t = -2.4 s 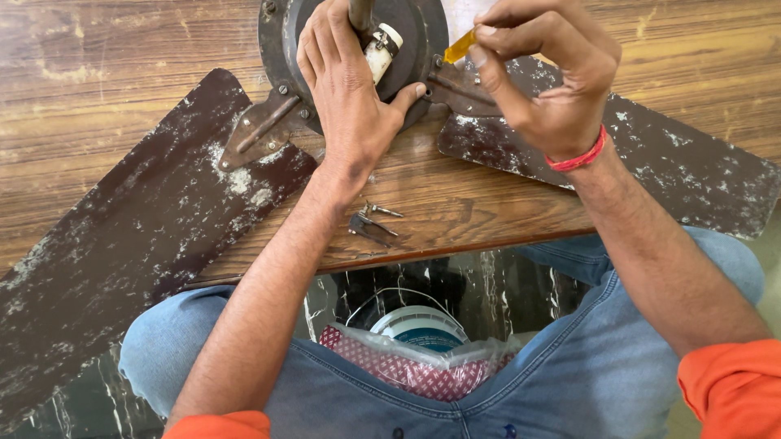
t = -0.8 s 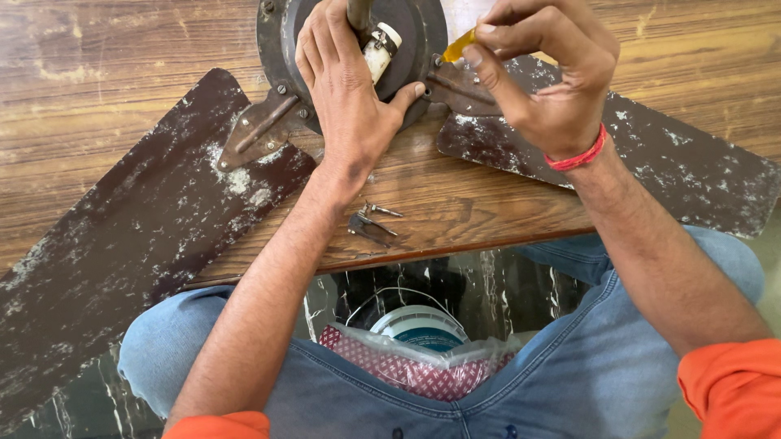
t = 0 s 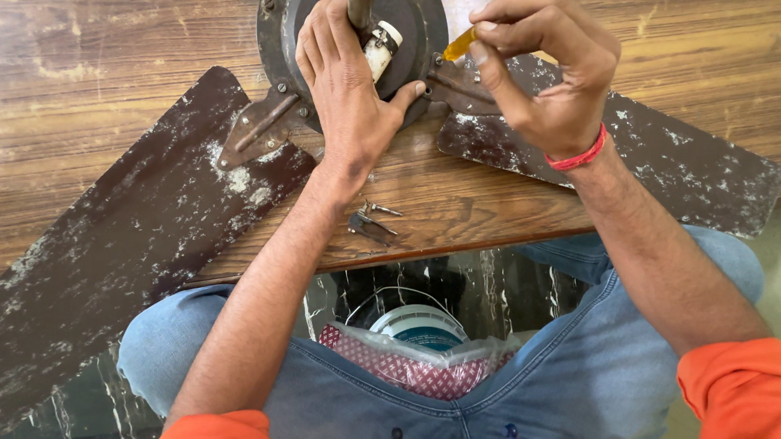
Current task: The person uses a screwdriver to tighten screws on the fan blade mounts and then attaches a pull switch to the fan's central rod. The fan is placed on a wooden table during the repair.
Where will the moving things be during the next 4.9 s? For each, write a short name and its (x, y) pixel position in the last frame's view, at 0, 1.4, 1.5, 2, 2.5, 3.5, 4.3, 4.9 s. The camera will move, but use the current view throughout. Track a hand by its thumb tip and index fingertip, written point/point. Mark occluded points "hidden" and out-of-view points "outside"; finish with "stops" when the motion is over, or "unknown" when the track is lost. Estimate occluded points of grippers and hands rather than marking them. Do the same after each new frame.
yellow screwdriver: (461, 43) (463, 41) (463, 41) (463, 42) (465, 40) (469, 38) (471, 33) (477, 29)
right hand: (481, 42)/(489, 39) (475, 43)/(490, 39) (482, 42)/(492, 38) (483, 42)/(491, 38) (484, 43)/(492, 35) (486, 39)/(497, 29) (482, 37)/(494, 18) (491, 24)/(485, 18)

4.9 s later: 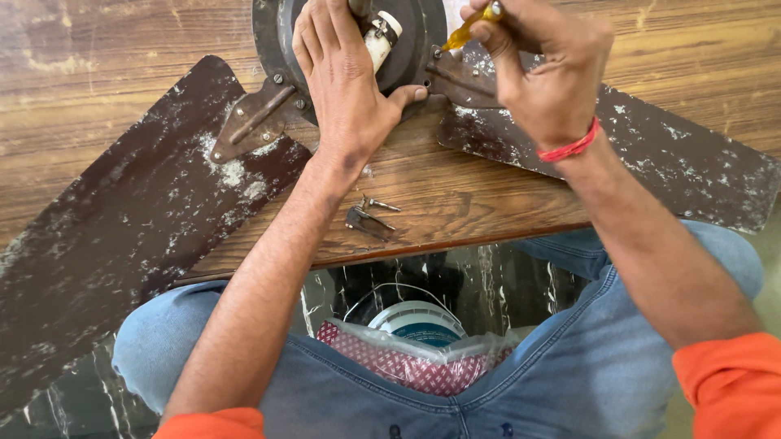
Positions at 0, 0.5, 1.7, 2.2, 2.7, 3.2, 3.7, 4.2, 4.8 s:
yellow screwdriver: (469, 28) (461, 43) hidden hidden (457, 164) stops
brown three-blade ceiling fan: (351, 34) (356, 38) (380, 61) (393, 35) (388, 13) (372, 19) (370, 15) (368, 16) (360, 16)
dark metal shackle clamp: (365, 222) (365, 222) (365, 222) (365, 222) (365, 222) (391, 205) (418, 187) (395, 69) outside
metal bolt with clamp plate: (379, 204) (379, 204) (379, 204) (379, 204) (406, 177) (499, 88) (553, 48) (512, 70) (496, 80)
left hand: (418, 87)/outside (419, 89)/outside (385, 92)/outside (377, 63)/outside (386, 66)/(374, 8) (365, 203)/(383, 166) (406, 188)/(411, 149) (348, 37)/outside outside
right hand: (483, 23)/(477, 17) (462, 42)/(463, 18) (439, 187)/(426, 165) (413, 182)/(402, 160) (413, 170)/(392, 144) (476, 81)/(463, 61) (523, 42)/(517, 23) (492, 77)/(488, 68) (479, 87)/(473, 78)

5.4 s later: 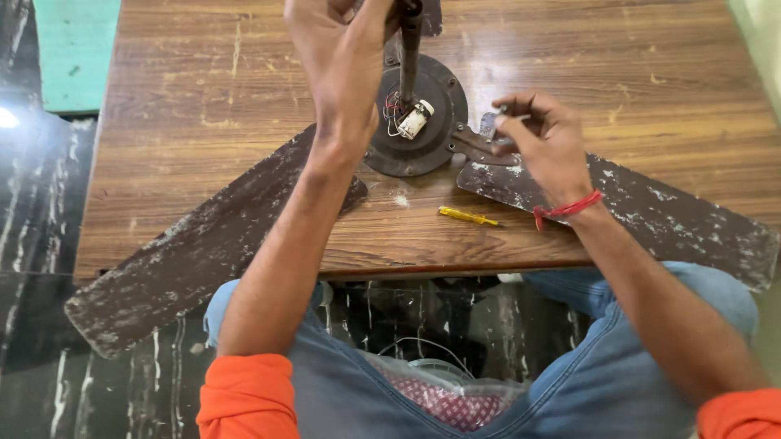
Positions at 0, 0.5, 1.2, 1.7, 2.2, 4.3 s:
metal bolt with clamp plate: (502, 124) (450, 55) (446, 35) (450, 38) hidden (447, 55)
left hand: outside outside outside (423, 6)/(422, 12) (405, 13)/(410, 25) unknown
right hand: (501, 121)/(496, 108) (469, 37)/(471, 17) (428, 54)/(430, 36) (429, 57)/(427, 38) (445, 48)/(433, 44) (458, 74)/(460, 55)

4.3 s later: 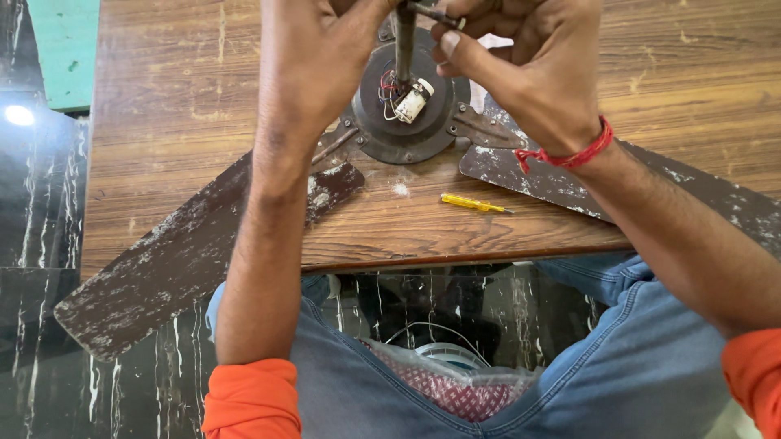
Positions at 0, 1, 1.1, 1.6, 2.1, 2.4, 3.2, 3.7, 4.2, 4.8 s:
dark metal shackle clamp: hidden outside outside outside outside (420, 2) (420, 13) (422, 2) outside outside
metal bolt with clamp plate: (436, 15) (422, 41) (422, 41) (421, 31) (420, 28) (420, 27) (431, 23) (437, 4) hidden hidden
right hand: (453, 39)/(455, 15) (429, 71)/(441, 57) (430, 72)/(441, 59) (433, 70)/(439, 53) (434, 71)/(438, 51) (433, 67)/(441, 54) (428, 39)/(435, 22) (432, 36)/(436, 27) (428, 39)/(442, 31) (424, 40)/(434, 26)

